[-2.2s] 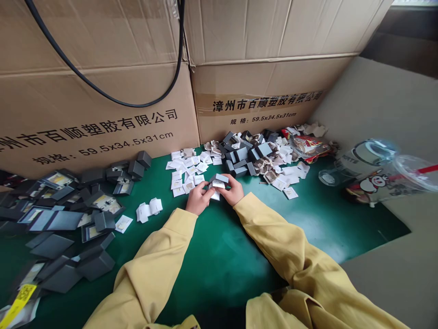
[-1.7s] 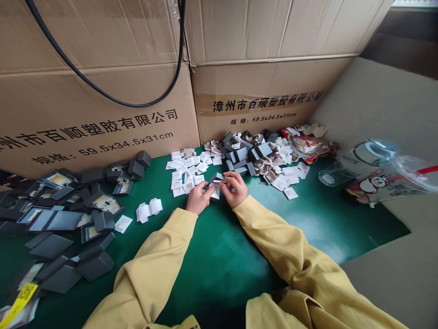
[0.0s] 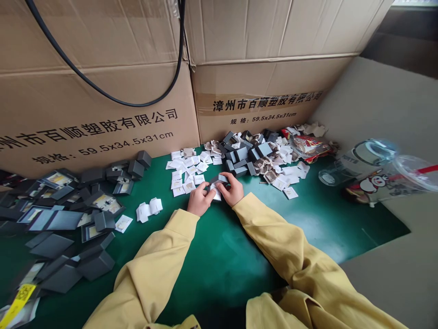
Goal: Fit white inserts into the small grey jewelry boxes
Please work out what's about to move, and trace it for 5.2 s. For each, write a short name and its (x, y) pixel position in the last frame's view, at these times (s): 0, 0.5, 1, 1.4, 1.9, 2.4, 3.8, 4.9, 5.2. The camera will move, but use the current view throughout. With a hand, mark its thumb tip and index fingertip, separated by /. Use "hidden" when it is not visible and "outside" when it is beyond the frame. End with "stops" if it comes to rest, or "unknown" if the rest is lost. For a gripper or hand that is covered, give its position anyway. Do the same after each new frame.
left hand: (215, 190)/(214, 187) (215, 188)/(214, 187) (211, 185)/(211, 182) (209, 183)/(211, 186) (212, 185)/(213, 185) (213, 191)/(213, 182) (209, 183)/(210, 177) (218, 197)/(223, 186) (218, 198)/(226, 188)
right hand: (220, 183)/(220, 176) (219, 181)/(221, 181) (217, 183)/(219, 179) (216, 184)/(219, 185) (215, 185)/(215, 183) (215, 185)/(216, 185) (220, 178)/(219, 183) (222, 191)/(223, 190) (220, 192)/(222, 190)

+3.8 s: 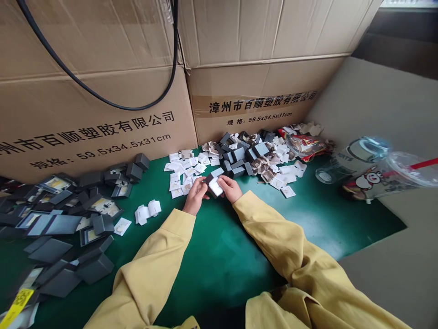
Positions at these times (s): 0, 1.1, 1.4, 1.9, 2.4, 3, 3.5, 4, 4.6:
small grey jewelry box: (214, 184) (220, 188) (218, 189) (230, 190) (279, 150) (271, 155) (276, 155) stops
small grey jewelry box: (94, 266) (94, 266) (94, 266) (94, 266) (94, 266) (94, 266) (53, 294) (123, 232) (169, 191)
left hand: (207, 184)/(208, 178) (216, 197)/(221, 187) (216, 199)/(223, 188) (231, 198)/(243, 191) (286, 157)/(295, 153) (240, 187)/(252, 174) (118, 257)/(85, 260) unknown
right hand: (217, 179)/(217, 184) (220, 191)/(221, 190) (218, 193)/(220, 190) (234, 196)/(232, 183) (283, 159)/(285, 152) (275, 167)/(276, 154) (219, 218)/(209, 211) (210, 208)/(205, 206) (196, 171)/(190, 169)

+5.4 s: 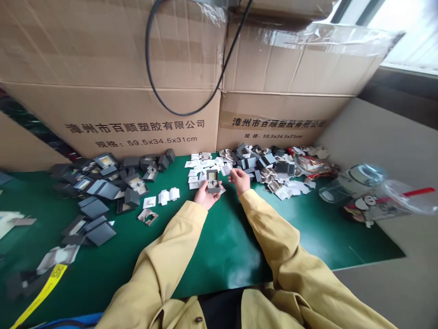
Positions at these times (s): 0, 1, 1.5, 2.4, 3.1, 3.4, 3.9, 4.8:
small grey jewelry box: (213, 181) (236, 186) stops
white lid liner: (231, 176) (234, 187) (235, 187) (235, 184) (234, 188) stops
left hand: (208, 179)/(217, 179) (232, 183)/(235, 179) stops
right hand: (231, 165)/(228, 169) (237, 190)/(234, 192) (237, 191)/(235, 195) (240, 185)/(235, 182) (237, 187)/(232, 185) stops

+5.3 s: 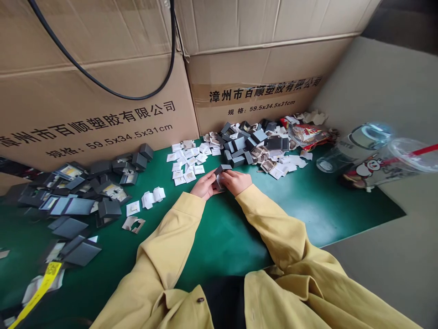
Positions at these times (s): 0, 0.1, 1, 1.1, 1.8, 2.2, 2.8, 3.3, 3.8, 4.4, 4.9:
small grey jewelry box: (222, 176) (221, 176) (218, 176) (218, 176) (180, 173) (186, 172) (201, 179) (200, 177) (202, 178) stops
white lid liner: (220, 179) (219, 179) (216, 180) (216, 180) (181, 175) (185, 174) (200, 180) (198, 179) (200, 180) stops
small white square card: hidden hidden hidden hidden (209, 165) (199, 170) (211, 169) (209, 170) (205, 173) stops
left hand: (215, 174)/(219, 168) (216, 175)/(220, 168) (213, 175)/(215, 166) (213, 174)/(215, 165) (174, 173)/(183, 167) (177, 173)/(189, 169) (193, 177)/(202, 175) (192, 176)/(201, 174) (195, 177)/(200, 173) (196, 178)/(200, 174) (198, 179)/(201, 177)
right hand: (223, 179)/(221, 176) (222, 178)/(221, 176) (220, 177)/(218, 175) (220, 176)/(219, 176) (205, 170)/(203, 166) (200, 172)/(200, 166) (213, 170)/(212, 164) (212, 169)/(211, 164) (210, 172)/(207, 173) stops

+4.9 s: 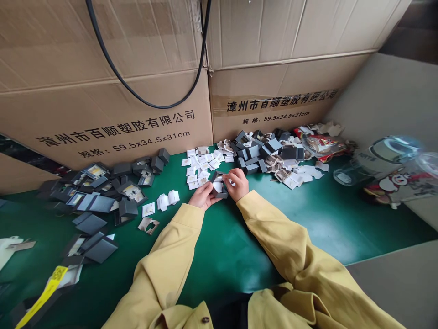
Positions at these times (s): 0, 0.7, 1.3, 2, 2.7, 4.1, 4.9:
small grey jewelry box: (220, 185) (221, 197) (223, 206) (221, 200) (222, 199) (205, 199) (160, 188)
white lid liner: (218, 186) (220, 196) (222, 203) hidden hidden (203, 195) (153, 185)
small white square card: (220, 179) hidden hidden hidden hidden (232, 184) (232, 184)
white folded insert: (168, 200) (168, 200) (168, 200) (168, 200) (168, 200) (168, 200) (180, 199)
left hand: (213, 183)/(216, 182) (215, 191)/(219, 189) (219, 201)/(220, 192) (219, 191)/(220, 189) (221, 193)/(221, 190) (212, 203)/(210, 185) (146, 187)/(161, 175)
right hand: (225, 178)/(222, 179) (226, 185)/(226, 182) (228, 194)/(228, 193) (222, 192)/(223, 185) (223, 192)/(225, 189) (219, 199)/(218, 191) (184, 203)/(177, 196)

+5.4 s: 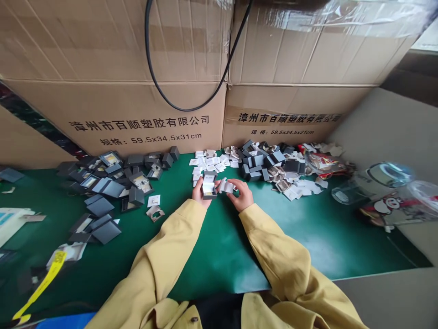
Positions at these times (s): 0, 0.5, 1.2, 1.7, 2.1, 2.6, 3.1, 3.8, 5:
small grey jewelry box: (209, 186) (209, 185) (216, 189) (220, 193) (215, 187) (223, 186) stops
white lid liner: (208, 185) (208, 182) (215, 188) (217, 192) (213, 187) hidden hidden hidden hidden
white folded insert: (226, 186) (225, 184) (226, 187) (228, 189) (232, 185) (234, 181) (229, 186) (228, 189) (230, 192)
left hand: (201, 176)/(212, 176) (204, 176)/(213, 174) (212, 179)/(220, 179) (215, 181)/(224, 182) (210, 178)/(218, 176) (224, 188)/(220, 179) (223, 189)/(220, 179) (224, 189)/(222, 178) (227, 192)/(224, 178)
right hand: (230, 194)/(228, 183) (232, 191)/(229, 181) (226, 194)/(227, 180) (228, 194)/(228, 183) (230, 191)/(232, 183) (234, 185)/(234, 179) (227, 193)/(228, 183) (226, 198)/(230, 188) (230, 194)/(229, 191)

